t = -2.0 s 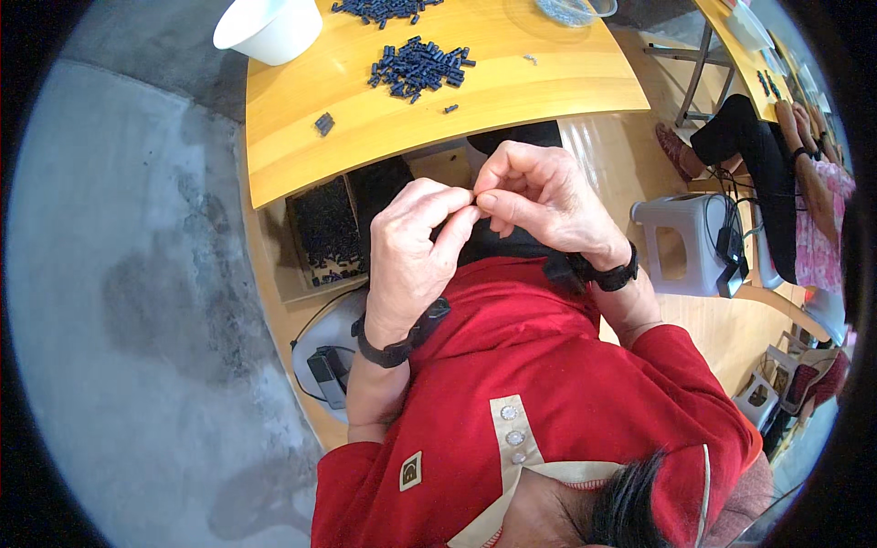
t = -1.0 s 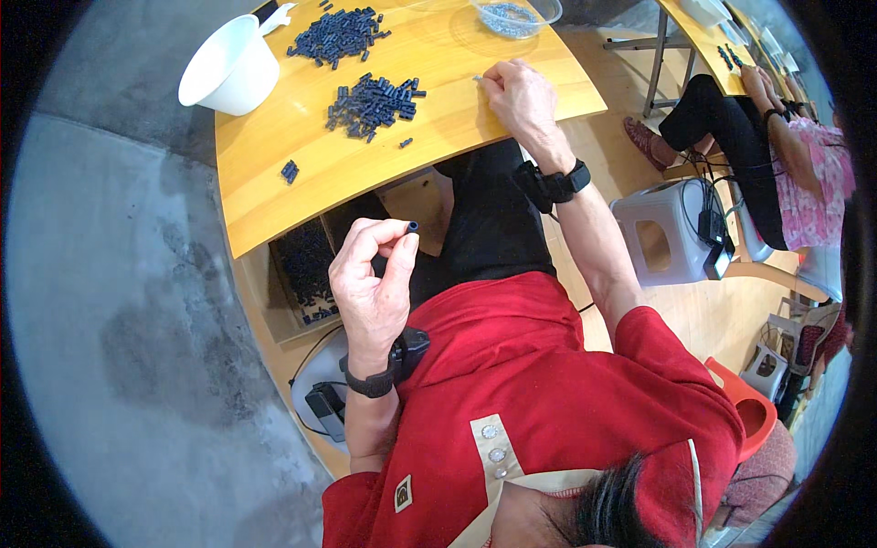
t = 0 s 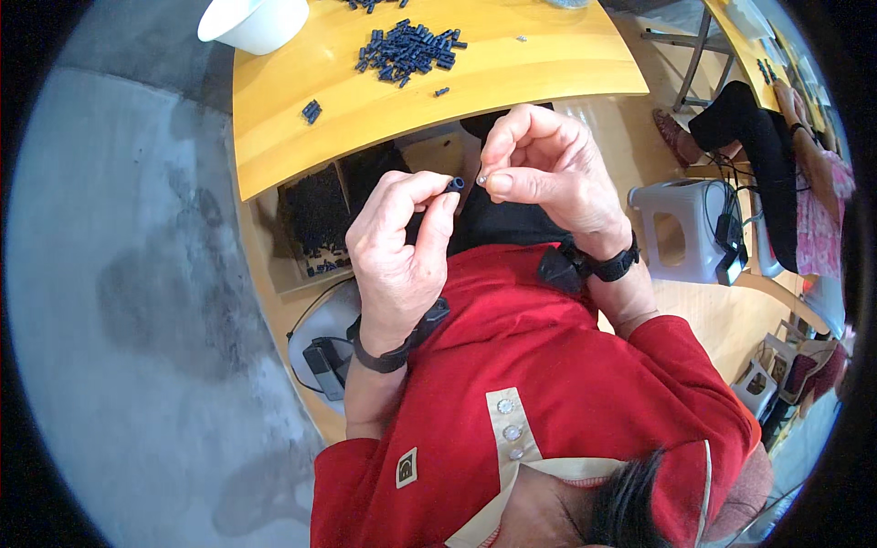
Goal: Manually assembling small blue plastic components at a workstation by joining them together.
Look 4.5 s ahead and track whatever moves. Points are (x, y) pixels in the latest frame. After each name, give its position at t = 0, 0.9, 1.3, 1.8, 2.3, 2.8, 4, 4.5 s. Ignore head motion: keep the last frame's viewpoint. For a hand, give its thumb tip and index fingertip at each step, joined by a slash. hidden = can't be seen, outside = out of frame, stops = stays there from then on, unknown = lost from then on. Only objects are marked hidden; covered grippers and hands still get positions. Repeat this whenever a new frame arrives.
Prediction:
dark blue plastic sleeve: (455, 185) (453, 188) (453, 189) (442, 184) (434, 180) (443, 191) (467, 206) (463, 203)
tiny silver metal insert: (481, 179) (464, 184) (456, 186) (446, 182) (438, 179) (447, 189) (471, 205) hidden
dark blue plastic plug: (441, 92) (441, 92) (441, 92) (441, 92) (439, 92) (476, 153) (485, 197) (471, 201)
left hand: (447, 195)/(446, 182) (455, 199)/(466, 185) (445, 192)/(442, 184) (444, 194)/(448, 187) (428, 186)/(422, 180) (435, 197)/(433, 190) (454, 213)/(455, 203) (451, 212)/(448, 204)
right hand: (493, 187)/(495, 161) (481, 204)/(472, 176) (497, 136)/(491, 145) (459, 177)/(470, 185) (458, 94)/(439, 84) (478, 159)/(464, 148) (495, 212)/(489, 189) (479, 217)/(479, 197)

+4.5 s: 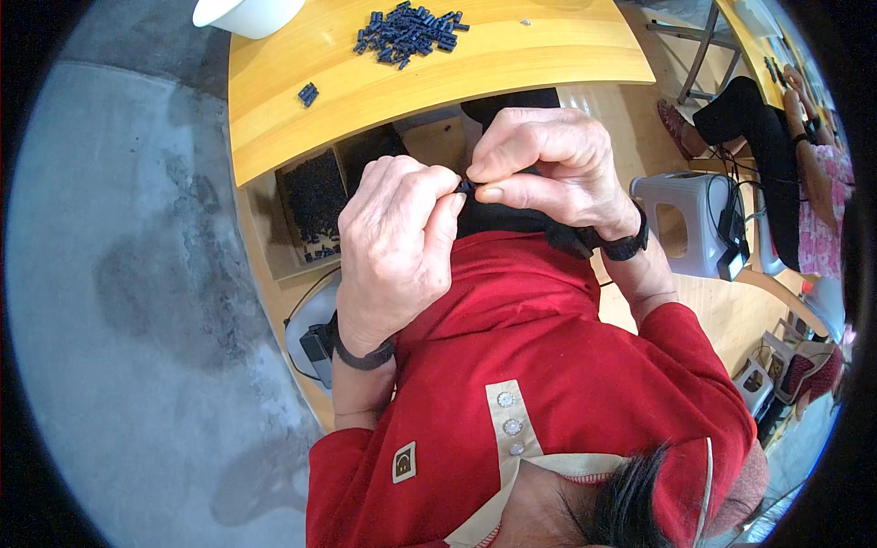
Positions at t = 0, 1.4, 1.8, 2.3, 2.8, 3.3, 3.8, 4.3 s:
dark blue plastic sleeve: (463, 186) hidden hidden hidden hidden hidden (326, 119) hidden
dark blue plastic plug: (471, 184) hidden hidden hidden hidden hidden (331, 115) hidden
left hand: (450, 196)/(448, 187) (459, 186)/(467, 156) (458, 185)/(464, 158) (442, 172)/(438, 159) (426, 172)/(425, 161) (439, 174)/(433, 160) (331, 124)/(326, 120) (317, 103)/(311, 97)
right hand: (479, 202)/(480, 180) (482, 165)/(461, 177) (474, 173)/(451, 182) (442, 160)/(428, 173) (442, 146)/(415, 174) (436, 152)/(421, 173) (454, 106)/(445, 124) (462, 59)/(466, 56)

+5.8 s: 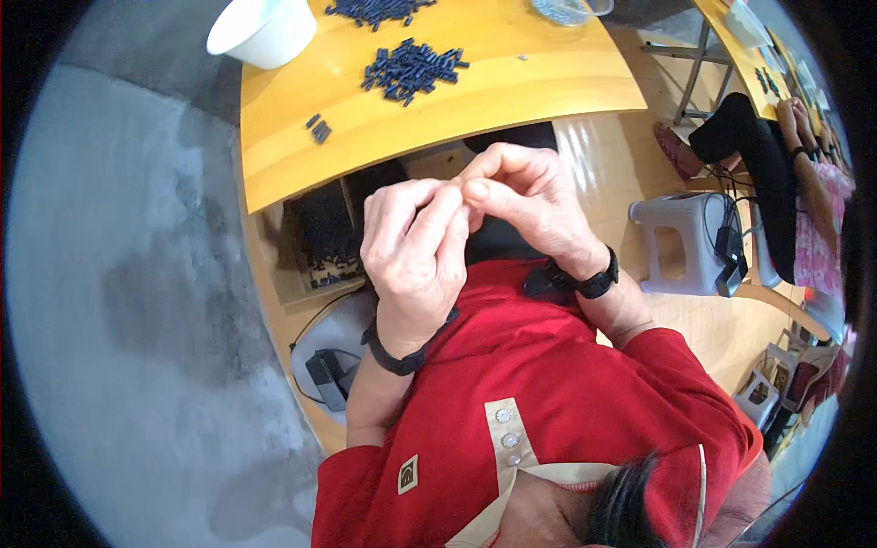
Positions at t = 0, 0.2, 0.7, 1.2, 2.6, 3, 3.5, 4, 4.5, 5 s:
dark blue plastic sleeve: hidden hidden (445, 178) (445, 183) (452, 190) (459, 200) (464, 201) (463, 203) (468, 204) (470, 206)
tiny silver metal insert: (521, 58) (521, 58) (521, 58) (521, 58) (517, 97) (504, 166) (500, 175) (501, 186) (481, 199) (479, 199)
left hand: (454, 199)/(456, 184) (459, 195)/(458, 175) (437, 186)/(434, 173) (438, 190)/(435, 177) (445, 200)/(441, 184) (451, 208)/(450, 191) (455, 210)/(454, 193) (452, 211)/(451, 191) (455, 213)/(455, 194) (458, 213)/(457, 195)
right hand: (471, 186)/(465, 189) (467, 169)/(458, 183) (522, 79)/(522, 70) (527, 68)/(525, 59) (531, 93)/(521, 95) (517, 162)/(504, 145) (510, 171)/(494, 164) (519, 183)/(504, 174) (493, 198)/(491, 190) (494, 197)/(492, 191)

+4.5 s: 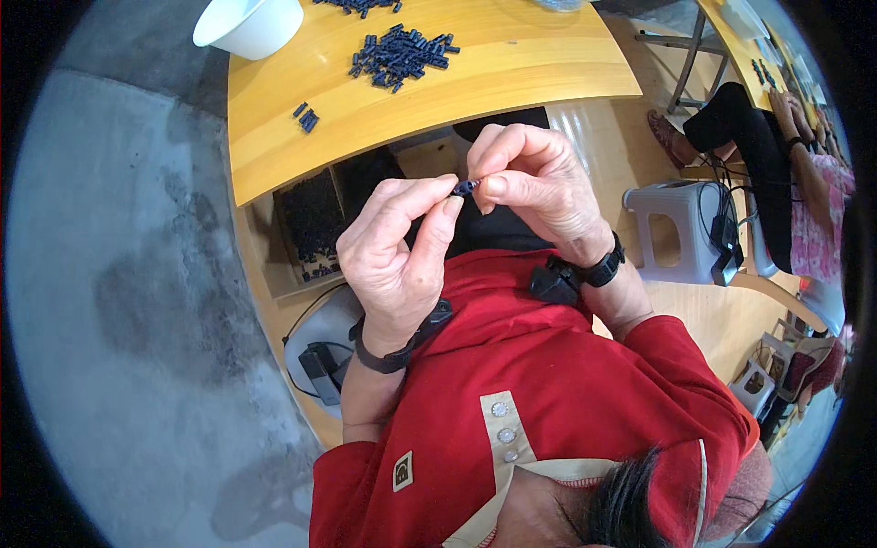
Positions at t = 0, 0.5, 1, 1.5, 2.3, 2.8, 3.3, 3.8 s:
dark blue plastic sleeve: (460, 189) (462, 192) (465, 191) (423, 182) (401, 178) (445, 190) (453, 195) (456, 195)
tiny silver metal insert: (474, 184) (472, 185) (474, 186) (446, 180) (409, 173) (451, 187) (458, 192) hidden
dark blue plastic plug: hidden hidden hidden hidden (404, 94) (472, 173) (474, 187) (465, 193)
left hand: (448, 199)/(447, 179) (451, 198)/(450, 180) (454, 200)/(454, 181) (425, 191)/(423, 178) (407, 188)/(402, 172) (436, 199)/(431, 182) (440, 203)/(438, 187) (442, 201)/(442, 187)
right hand: (487, 183)/(485, 175) (488, 182)/(485, 176) (484, 188)/(485, 179) (449, 166)/(442, 165) (416, 96)/(416, 87) (492, 169)/(477, 162) (489, 188)/(481, 178) (480, 194)/(478, 188)

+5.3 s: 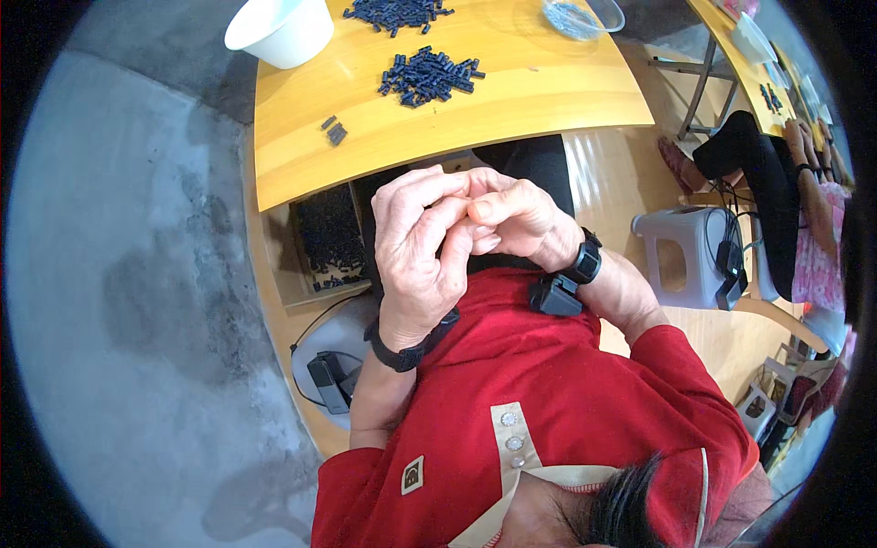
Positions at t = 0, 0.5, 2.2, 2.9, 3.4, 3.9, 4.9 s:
dark blue plastic sleeve: hidden (363, 155) (346, 138) stops
dark blue plastic plug: hidden (367, 150) (351, 133) stops
dark blue plastic sleeve: hidden hidden hidden (472, 189) (466, 188) (451, 194) (471, 207)
tiny silver metal insert: (533, 68) (533, 68) (533, 68) (533, 68) (533, 68) (533, 68) (525, 166)
left hand: (475, 212)/(467, 201) (365, 161)/(358, 156) (419, 171)/(412, 166) (464, 200)/(464, 180) (462, 199)/(456, 179) (445, 199)/(448, 190) (462, 214)/(462, 201)
right hand: (473, 207)/(461, 206) (444, 134)/(451, 130) (455, 94)/(459, 90) (487, 190)/(477, 183) (484, 188)/(471, 182) (543, 102)/(540, 97) (538, 166)/(525, 156)

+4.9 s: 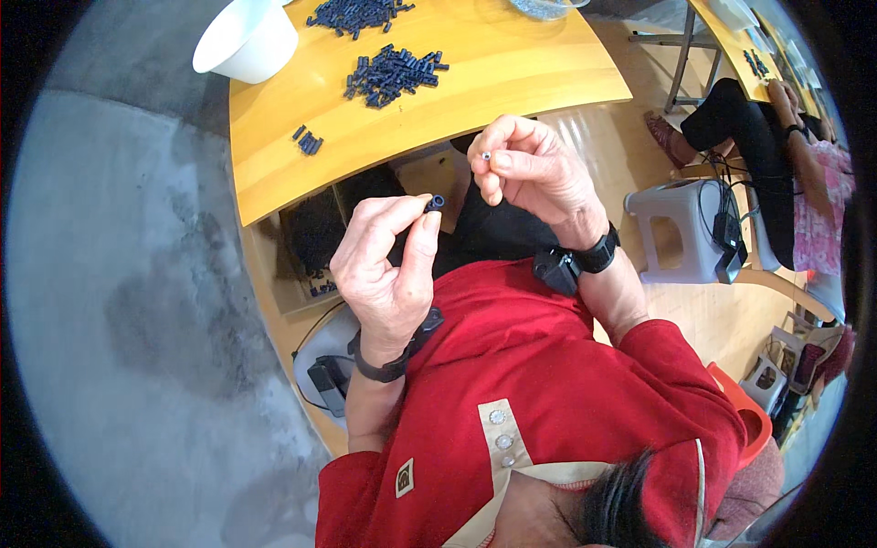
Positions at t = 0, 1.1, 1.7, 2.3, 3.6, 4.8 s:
dark blue plastic sleeve: (434, 204) (451, 211) (413, 195) (411, 199) (444, 215) (444, 216)
tiny silver metal insert: (486, 156) hidden (413, 193) (412, 196) (446, 213) hidden
dark blue plastic plug: hidden hidden (406, 86) (413, 98) (460, 203) (455, 210)
left hand: (427, 212)/(423, 199) (438, 217)/(442, 207) (406, 204)/(401, 198) (407, 208)/(401, 202) (432, 221)/(432, 212) (430, 225)/(428, 216)
right hand: (501, 155)/(487, 146) (462, 220)/(460, 182) (413, 94)/(412, 81) (422, 97)/(422, 93) (479, 189)/(469, 193) (467, 176)/(455, 199)

